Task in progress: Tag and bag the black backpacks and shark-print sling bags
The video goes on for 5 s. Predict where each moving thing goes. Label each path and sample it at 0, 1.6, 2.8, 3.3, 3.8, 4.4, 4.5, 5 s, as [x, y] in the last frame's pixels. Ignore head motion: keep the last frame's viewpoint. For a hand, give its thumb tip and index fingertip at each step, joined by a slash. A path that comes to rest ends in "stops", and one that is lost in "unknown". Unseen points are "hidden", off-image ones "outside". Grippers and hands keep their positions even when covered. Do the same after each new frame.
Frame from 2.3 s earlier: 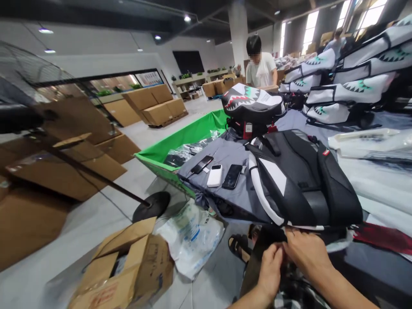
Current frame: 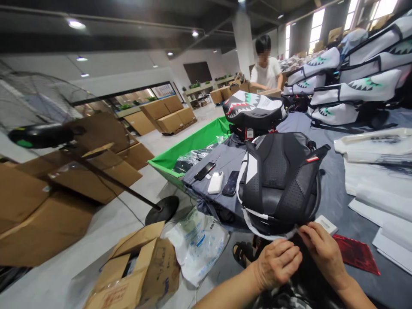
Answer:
red and black hang tags: [348, 247] [308, 247] [295, 262] [297, 264] [298, 279] [316, 273] [316, 276] [306, 270]
small translucent plastic sleeve: hidden hidden [360, 294] [359, 294] [357, 294] [327, 279] [327, 282] [327, 277]
left hand: [295, 261]/[308, 258] [283, 226]/[280, 230] outside [307, 254]/[303, 241] [296, 235]/[297, 252] [306, 250]/[300, 252] [299, 243]/[288, 240] [293, 229]/[288, 229]
right hand: [304, 231]/[300, 229] [325, 266]/[313, 254] unknown

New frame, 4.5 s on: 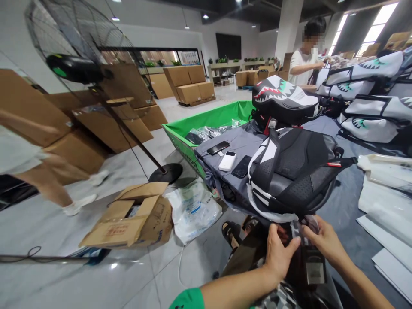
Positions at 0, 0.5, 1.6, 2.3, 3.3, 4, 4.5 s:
red and black hang tags: [312, 268] [302, 260] [298, 253] hidden hidden [299, 251] [300, 251]
small translucent plastic sleeve: [319, 276] [319, 272] [334, 270] [344, 260] [345, 267] [340, 270] [342, 270]
left hand: [300, 237]/[288, 232] [295, 224]/[289, 223] [292, 218]/[288, 220] [298, 220]/[291, 221] [304, 215]/[299, 223] [281, 232]/[291, 221] [284, 225]/[288, 221]
right hand: [301, 224]/[303, 226] [305, 218]/[306, 225] [298, 219]/[300, 224] [302, 238]/[296, 227] [302, 224]/[299, 228] [302, 217]/[304, 226] [302, 217]/[304, 228]

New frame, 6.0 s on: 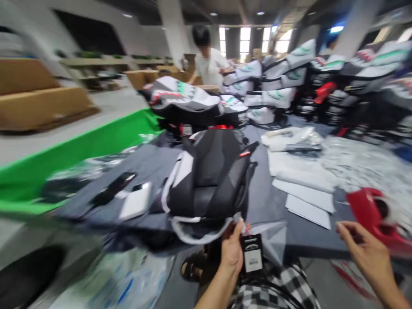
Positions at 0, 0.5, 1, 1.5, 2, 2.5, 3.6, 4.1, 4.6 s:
black backpack with white trim: [209, 179] [209, 179] [209, 179] [209, 179] [209, 179] [209, 179] [226, 189] [241, 195] [237, 180]
small translucent plastic sleeve: [269, 240] [271, 250] [271, 250] [264, 250] [265, 248] [264, 250] hidden hidden hidden
piece of clear tape: hidden [406, 232] [406, 257] [238, 221] [241, 221] [241, 222] hidden hidden hidden
left hand: [243, 220]/[238, 222] [245, 219]/[240, 225] [243, 220]/[239, 224] [245, 220]/[241, 216] [238, 219]/[239, 219] [239, 219]/[236, 216] [243, 258]/[247, 251] [216, 211]/[224, 212] unknown
right hand: [339, 226]/[340, 226] [407, 230]/[407, 238] [398, 253]/[409, 269] [242, 220]/[247, 223] [243, 214]/[246, 218] [239, 216]/[243, 216] [255, 227]/[260, 238] unknown

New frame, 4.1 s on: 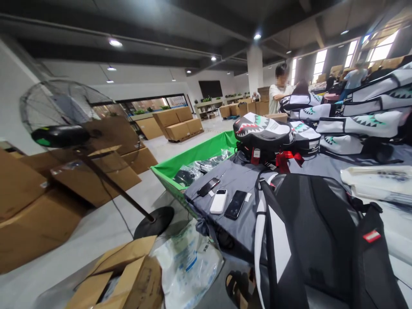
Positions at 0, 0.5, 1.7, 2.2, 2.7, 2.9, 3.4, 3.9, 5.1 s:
black backpack with white trim: [315, 245] [310, 223] [309, 224] [314, 228] [317, 228] [327, 224] [332, 223] [316, 215] [313, 231]

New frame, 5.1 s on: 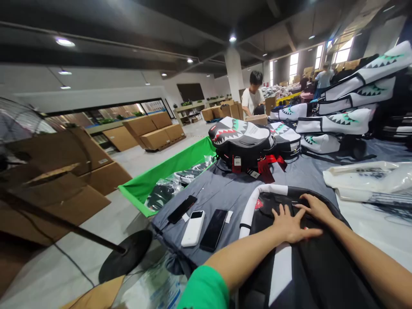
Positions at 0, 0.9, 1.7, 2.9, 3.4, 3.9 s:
black backpack with white trim: [303, 253] [300, 253] [297, 255] [302, 266] [303, 252] [303, 250]
large clear plastic bag: [373, 185] [373, 185] [373, 185] [373, 185] [373, 185] [411, 207]
left hand: [313, 226]/[296, 204] [294, 208]/[288, 198] [296, 289]/[295, 275] [317, 276]/[305, 238] [311, 258]/[309, 227] [307, 256]/[308, 227]
right hand: [296, 204]/[297, 201] [299, 251]/[292, 232] [294, 253]/[285, 248] [302, 236]/[301, 219] [351, 218]/[359, 225] [408, 199]/[411, 207]

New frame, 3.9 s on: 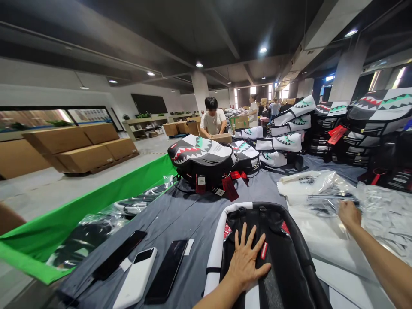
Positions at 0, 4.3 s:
black backpack with white trim: [264, 262] [262, 286]
large clear plastic bag: [325, 202] [261, 232]
left hand: [267, 267]/[266, 236] [200, 263]/[206, 261]

